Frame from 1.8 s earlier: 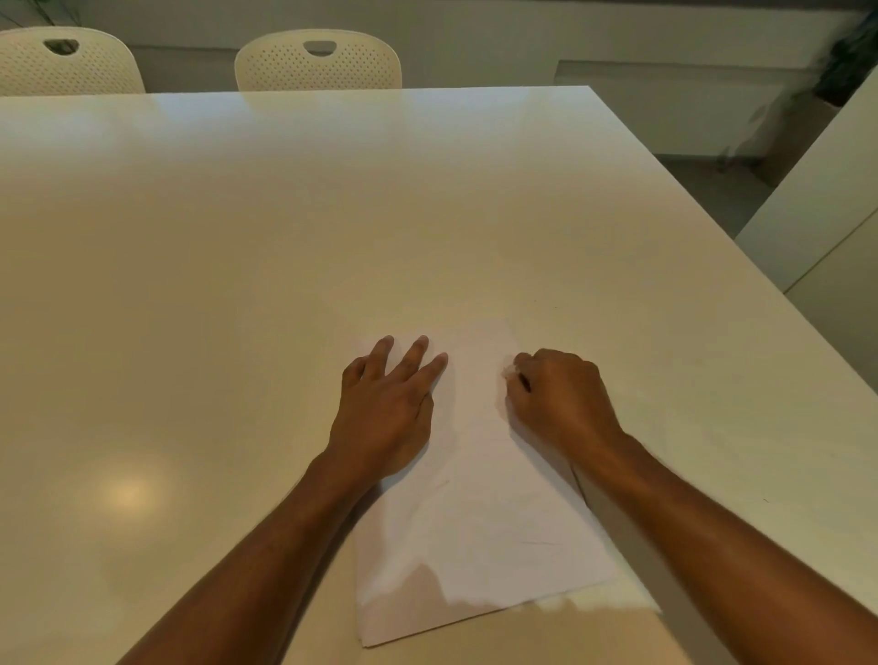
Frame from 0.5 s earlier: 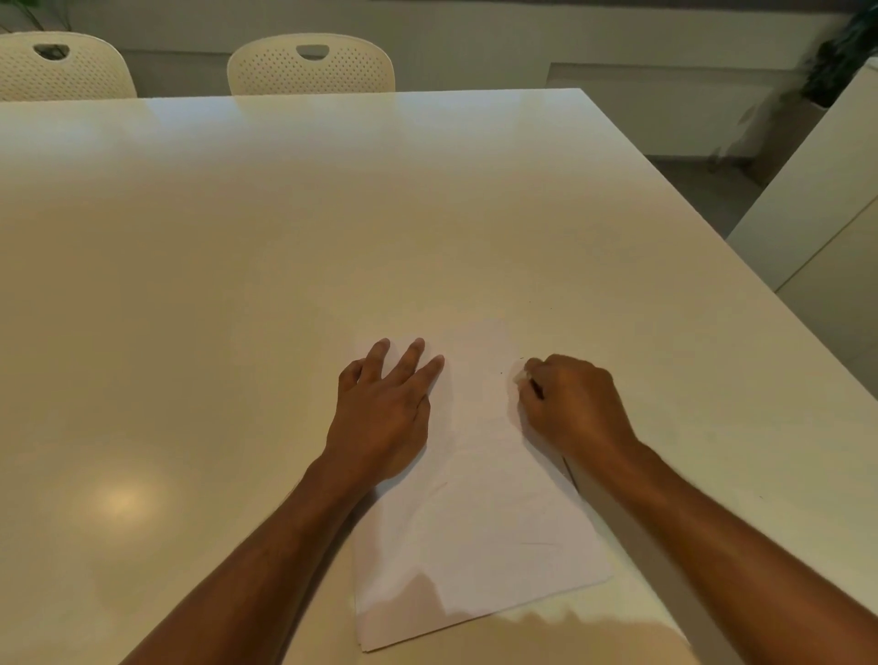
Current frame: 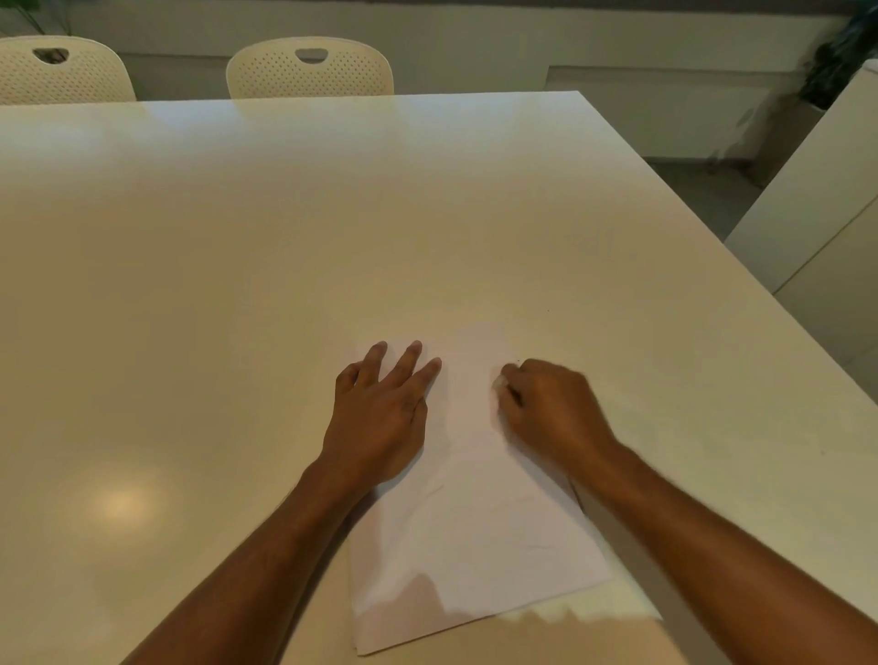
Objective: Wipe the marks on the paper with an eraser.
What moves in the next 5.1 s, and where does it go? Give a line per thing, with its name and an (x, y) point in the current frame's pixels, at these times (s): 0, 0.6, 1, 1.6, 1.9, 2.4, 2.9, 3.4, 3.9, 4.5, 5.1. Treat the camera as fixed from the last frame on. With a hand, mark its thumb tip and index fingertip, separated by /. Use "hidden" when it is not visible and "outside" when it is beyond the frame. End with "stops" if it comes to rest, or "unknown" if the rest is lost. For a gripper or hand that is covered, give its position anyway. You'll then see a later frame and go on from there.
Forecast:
small white eraser: (501, 383) (509, 386) (484, 349) (480, 364) (443, 408) (442, 407) (432, 393) (368, 441) (451, 400) (420, 452) (490, 403)
left hand: (414, 397)/(431, 362) (415, 398)/(431, 363) (416, 391)/(423, 356) (413, 392)/(423, 356) (410, 388)/(419, 349) (395, 494)/(367, 382) (392, 495)/(362, 382) (391, 497)/(359, 380) (391, 496)/(359, 380) (391, 496)/(370, 385) (391, 495)/(370, 385)
right hand: (510, 393)/(520, 408) (520, 390)/(531, 411) (496, 346)/(502, 362) (490, 363)/(499, 382) (447, 405)/(453, 423) (447, 408)/(450, 425) (442, 390)/(448, 408) (376, 446)/(385, 457) (462, 399)/(466, 416) (430, 459)/(443, 484) (502, 406)/(509, 430)

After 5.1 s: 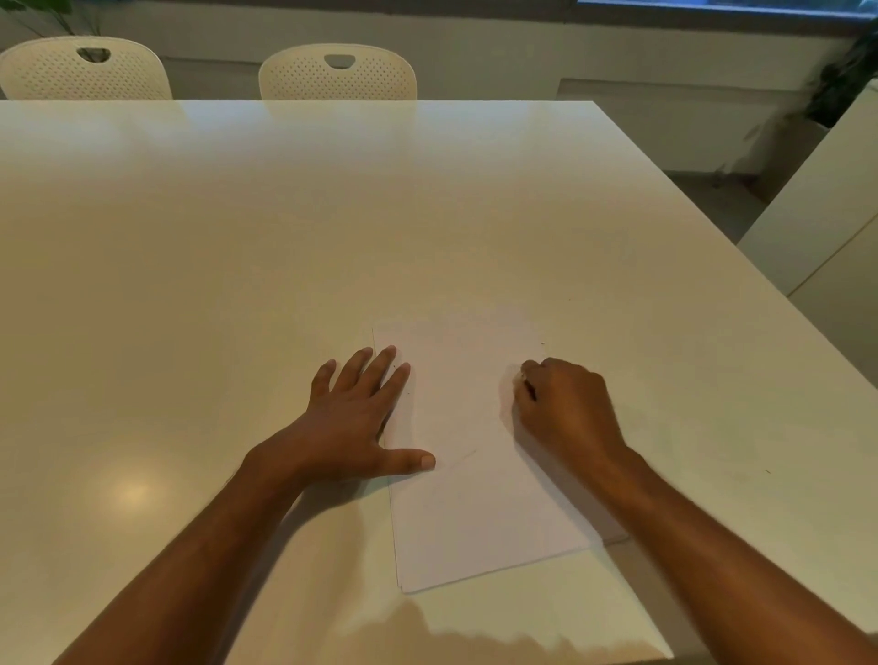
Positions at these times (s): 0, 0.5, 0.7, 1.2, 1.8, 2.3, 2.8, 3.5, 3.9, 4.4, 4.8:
small white eraser: (520, 377) (475, 419) (515, 388) (502, 400) (454, 402) (415, 431) (459, 414) (462, 425) (460, 431) (473, 433) (514, 411)
left hand: (429, 457)/(406, 360) (429, 458)/(406, 360) (429, 457)/(406, 360) (426, 461)/(396, 363) (413, 482)/(390, 377) stops
right hand: (531, 380)/(538, 401) (484, 430)/(495, 451) (524, 392)/(528, 411) (513, 402)/(504, 408) (468, 402)/(475, 422) (424, 435)/(435, 455) (470, 419)/(477, 438) (474, 436)/(482, 455) (475, 456)/(479, 465) (485, 448)/(493, 466) (528, 418)/(532, 440)

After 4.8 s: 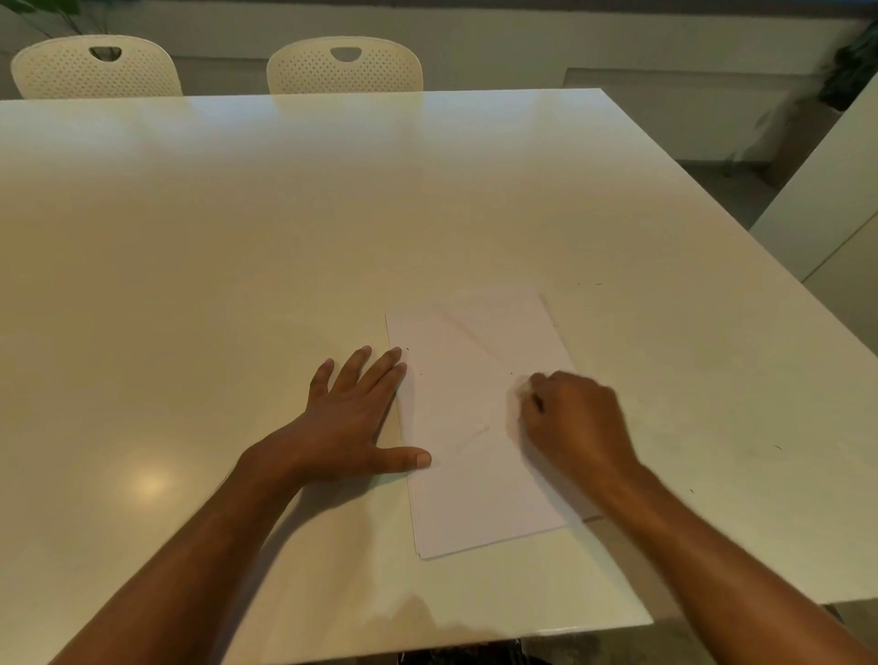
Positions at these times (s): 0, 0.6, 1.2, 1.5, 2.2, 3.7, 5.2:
small white eraser: (525, 389) (495, 396) (505, 407) (538, 395) (519, 409) (497, 408) (537, 414)
left hand: (428, 456)/(401, 359) (427, 456)/(402, 358) (428, 456)/(401, 358) (428, 456)/(401, 358) (428, 458)/(402, 359) (433, 515)/(426, 397) (435, 515)/(425, 395)
right hand: (540, 396)/(544, 417) (510, 408)/(515, 427) (516, 421)/(524, 438) (551, 401)/(556, 420) (530, 415)/(534, 432) (510, 407)/(522, 433) (550, 419)/(555, 441)

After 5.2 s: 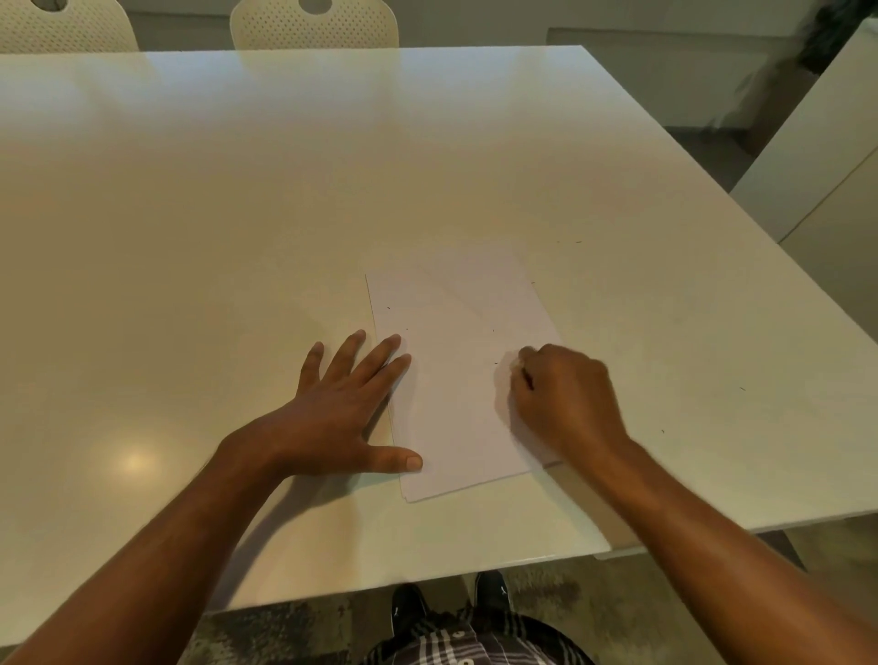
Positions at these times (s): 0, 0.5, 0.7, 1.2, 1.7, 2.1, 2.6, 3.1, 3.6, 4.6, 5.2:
small white eraser: (517, 365) (478, 384) (512, 355) (491, 357) (524, 359) (481, 375) (534, 323) (487, 325) (491, 307) (535, 371) (542, 405)
left hand: (419, 463)/(407, 352) (418, 465)/(406, 353) (418, 463)/(406, 353) (419, 465)/(407, 353) (419, 464)/(407, 353) (420, 465)/(408, 353) (420, 464)/(408, 353) (419, 463)/(407, 353) (419, 465)/(407, 353) (446, 458)/(436, 353) (457, 482)/(441, 371)
right hand: (529, 370)/(535, 390) (493, 404)/(502, 415) (523, 368)/(529, 382) (505, 375)/(512, 387) (536, 374)/(543, 390) (496, 392)/(504, 404) (548, 326)/(551, 343) (500, 330)/(508, 347) (502, 309)/(505, 323) (539, 373)/(528, 372) (547, 408)/(546, 427)

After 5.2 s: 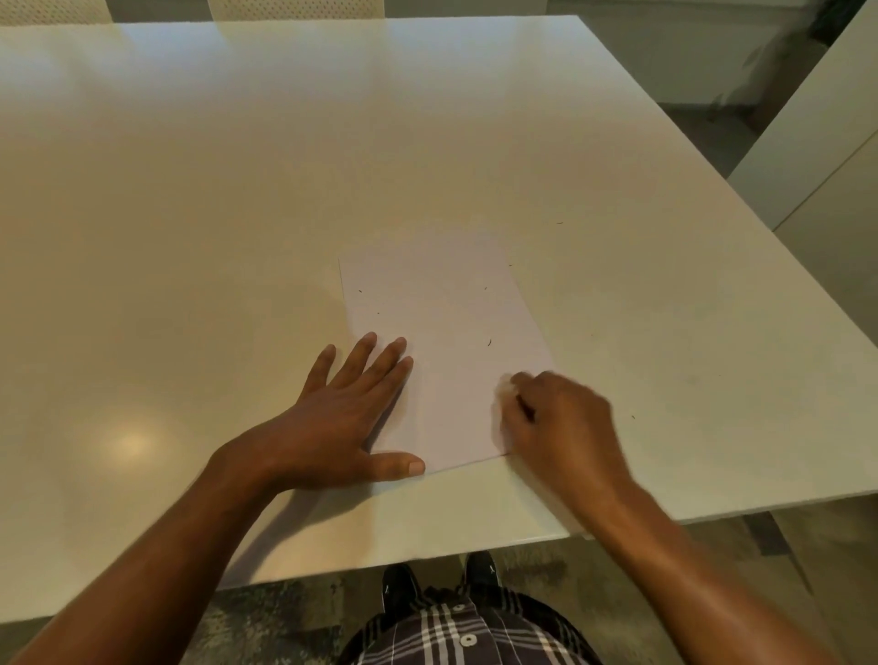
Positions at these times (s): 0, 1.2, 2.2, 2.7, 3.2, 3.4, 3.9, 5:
small white eraser: (509, 389) (473, 384) (466, 423) (546, 370) (504, 383) (499, 376) (504, 331) (534, 389)
right hand: (514, 393)/(513, 411) (483, 394)/(489, 417) (472, 434)/(482, 454) (559, 372)/(564, 397) (515, 393)/(528, 420) (507, 391)/(517, 409) (517, 334)/(524, 354) (542, 399)/(546, 428)

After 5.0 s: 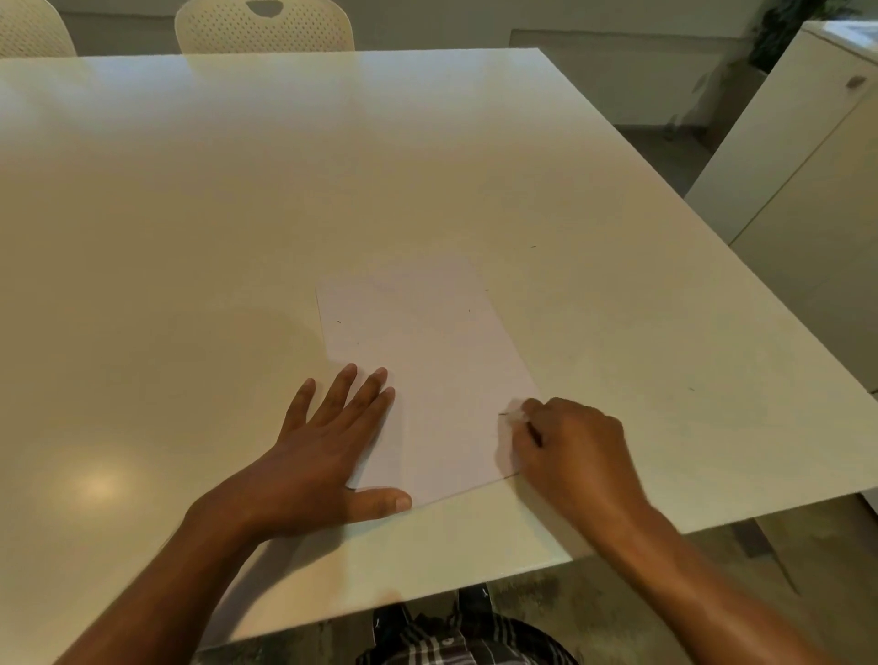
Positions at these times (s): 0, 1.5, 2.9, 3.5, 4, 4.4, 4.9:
small white eraser: (517, 415) (534, 434) (480, 353) (492, 376) (442, 362) (422, 369) (487, 335)
right hand: (526, 425)/(532, 455) (544, 442)/(547, 474) (493, 352)/(499, 373) (504, 385)/(523, 400) (455, 377)/(461, 390) (436, 387)/(443, 394) (498, 345)/(506, 359)

